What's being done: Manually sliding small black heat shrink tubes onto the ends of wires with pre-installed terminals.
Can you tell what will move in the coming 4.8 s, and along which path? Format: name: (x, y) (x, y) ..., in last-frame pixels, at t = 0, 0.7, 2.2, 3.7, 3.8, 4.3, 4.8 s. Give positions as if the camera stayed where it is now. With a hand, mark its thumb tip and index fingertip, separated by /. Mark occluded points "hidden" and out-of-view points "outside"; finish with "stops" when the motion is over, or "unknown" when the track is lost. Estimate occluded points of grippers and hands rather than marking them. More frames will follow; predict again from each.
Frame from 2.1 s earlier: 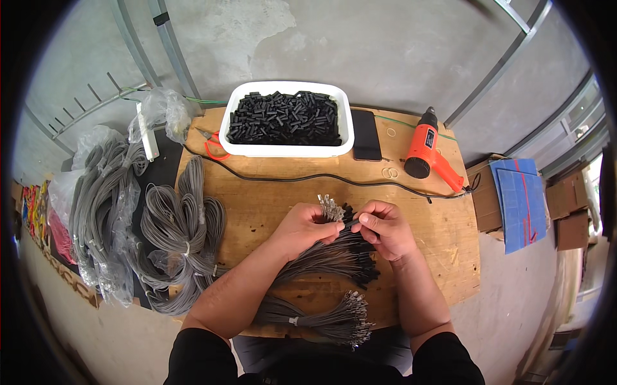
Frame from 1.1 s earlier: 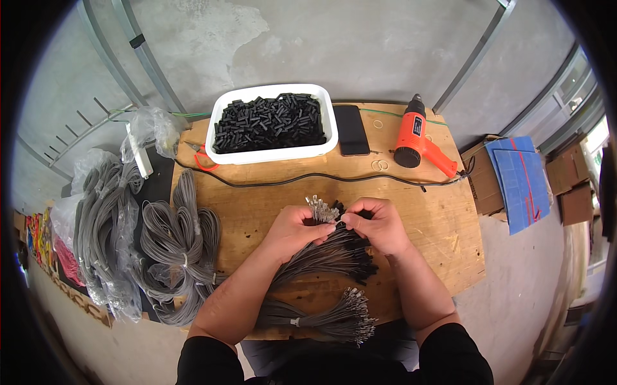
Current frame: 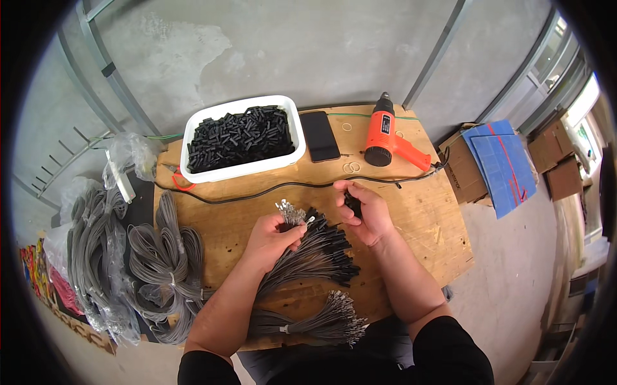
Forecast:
handful of black heat shrink tubes: (353, 204) (352, 211) (344, 214) (344, 215) (344, 211) hidden hidden
small black heat shrink tube: hidden (339, 198) (318, 219) (320, 223) (322, 222) (319, 229) hidden
left hand: (304, 228)/(303, 226) (305, 224)/(304, 226) (309, 228)/(308, 230) (308, 232)/(308, 235) (309, 232)/(308, 235) (311, 235)/(309, 236) (314, 239)/(313, 236)
right hand: (352, 188)/(342, 186) (347, 190)/(338, 192) (327, 218)/(324, 214) (328, 220)/(323, 213) (331, 216)/(326, 207) (327, 218)/(325, 220) (338, 204)/(333, 205)

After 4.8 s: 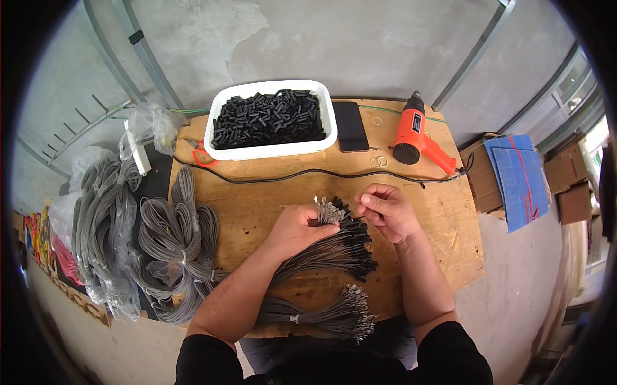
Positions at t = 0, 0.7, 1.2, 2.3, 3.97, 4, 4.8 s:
handful of black heat shrink tubes: hidden (362, 209) (363, 209) hidden hidden hidden (370, 225)
small black heat shrink tube: hidden hidden hidden (352, 201) (346, 208) (346, 208) (343, 217)
left hand: (335, 229)/(334, 226) (333, 230)/(330, 224) (328, 219)/(329, 219) (329, 215)/(329, 214) (331, 216)/(331, 220) (331, 216)/(330, 219) (333, 222)/(333, 225)
right hand: (364, 196)/(359, 197) (344, 216)/(341, 211) (345, 214)/(346, 213) (360, 196)/(354, 195) (350, 207)/(350, 201) (351, 206)/(350, 201) (355, 207)/(351, 209)

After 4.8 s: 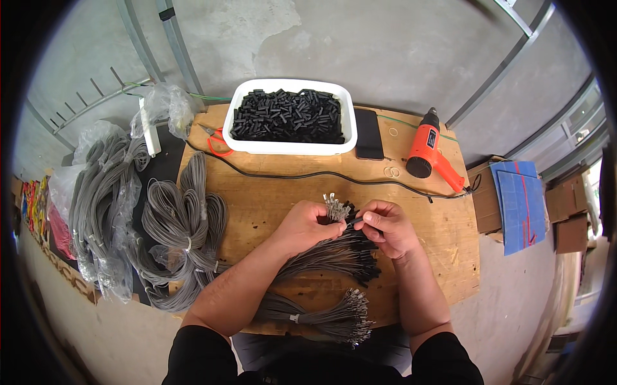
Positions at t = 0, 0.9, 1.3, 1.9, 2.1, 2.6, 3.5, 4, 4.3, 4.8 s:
handful of black heat shrink tubes: (379, 232) (380, 212) (376, 215) (373, 216) (372, 216) (374, 217) (393, 210) (383, 217) (381, 215) (379, 212)
small black heat shrink tube: hidden hidden hidden hidden hidden hidden (385, 194) (374, 199) (359, 208) (355, 212)
right hand: (366, 212)/(362, 214) (366, 213)/(360, 207) (360, 221)/(354, 212) (355, 222)/(352, 214) (354, 219)/(351, 215) (355, 219)/(358, 221) (392, 193)/(386, 186) (381, 198)/(374, 193) (366, 208)/(366, 204) (361, 216)/(364, 207)

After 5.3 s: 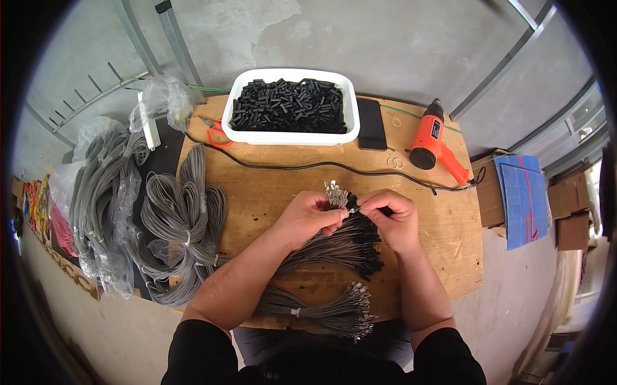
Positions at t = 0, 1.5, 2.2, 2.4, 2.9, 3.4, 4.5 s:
left hand: (346, 212)/(342, 217) (346, 213)/(341, 220) (346, 225)/(346, 218) (346, 228)/(346, 219) (344, 224)/(344, 218) (339, 217)/(338, 216) (342, 207)/(342, 208)
right hand: (364, 210)/(365, 207) (370, 200)/(365, 205) (372, 201)/(368, 198) (364, 208)/(359, 203) (359, 212)/(357, 209) (373, 199)/(371, 199) (366, 203)/(364, 196)

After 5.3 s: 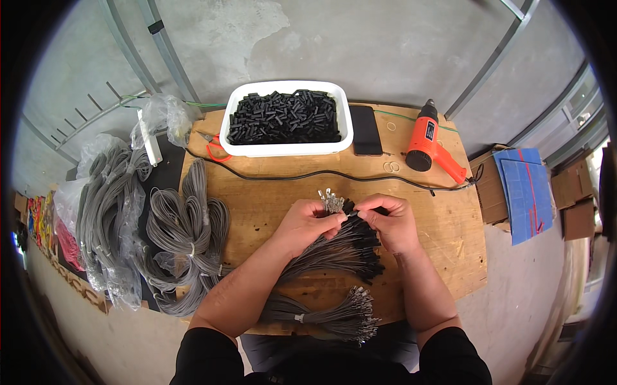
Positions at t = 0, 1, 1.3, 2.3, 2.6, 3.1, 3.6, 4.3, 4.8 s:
handful of black heat shrink tubes: (380, 211) hidden hidden (389, 206) (392, 207) (379, 207) (381, 210) (382, 209) (381, 217)
small black heat shrink tube: hidden hidden hidden (383, 192) (385, 186) (358, 206) (357, 210) stops
right hand: (362, 213)/(361, 207) (364, 209)/(360, 210) (371, 206)/(367, 205) (385, 192)/(380, 187) (388, 187)/(382, 185) (364, 209)/(360, 200) (363, 210)/(359, 205) (365, 210)/(360, 203) (369, 202)/(364, 203)

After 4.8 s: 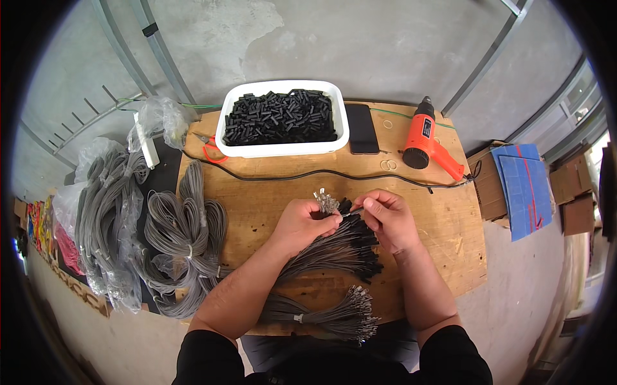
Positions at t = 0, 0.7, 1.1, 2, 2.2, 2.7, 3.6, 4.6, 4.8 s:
handful of black heat shrink tubes: (378, 216) (377, 226) (376, 221) (375, 211) (373, 215) (389, 200) (374, 206) stops
small black heat shrink tube: hidden hidden hidden hidden hidden (384, 188) (353, 208) stops
right hand: (366, 201)/(361, 202) (364, 203)/(357, 207) (370, 199)/(365, 200) (354, 211)/(358, 215) (353, 212)/(358, 217) (389, 186)/(383, 180) (359, 210)/(355, 201) stops

